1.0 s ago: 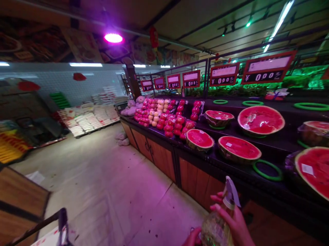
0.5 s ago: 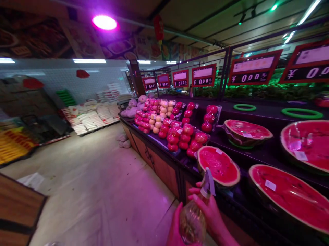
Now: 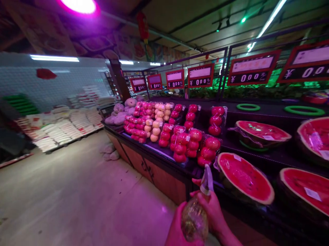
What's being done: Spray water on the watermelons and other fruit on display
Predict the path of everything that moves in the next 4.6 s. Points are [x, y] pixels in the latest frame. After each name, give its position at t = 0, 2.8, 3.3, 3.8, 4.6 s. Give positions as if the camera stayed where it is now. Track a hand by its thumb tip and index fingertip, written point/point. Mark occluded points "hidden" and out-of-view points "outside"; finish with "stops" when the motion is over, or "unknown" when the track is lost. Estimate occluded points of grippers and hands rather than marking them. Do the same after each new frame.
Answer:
clear spray bottle with white nozzle: [197, 210] [155, 155] [149, 144] [144, 136] [115, 135]
left hand: outside/[188, 203] [151, 166]/[159, 156] unknown
right hand: [197, 192]/[195, 182] [155, 144]/[159, 147] unknown

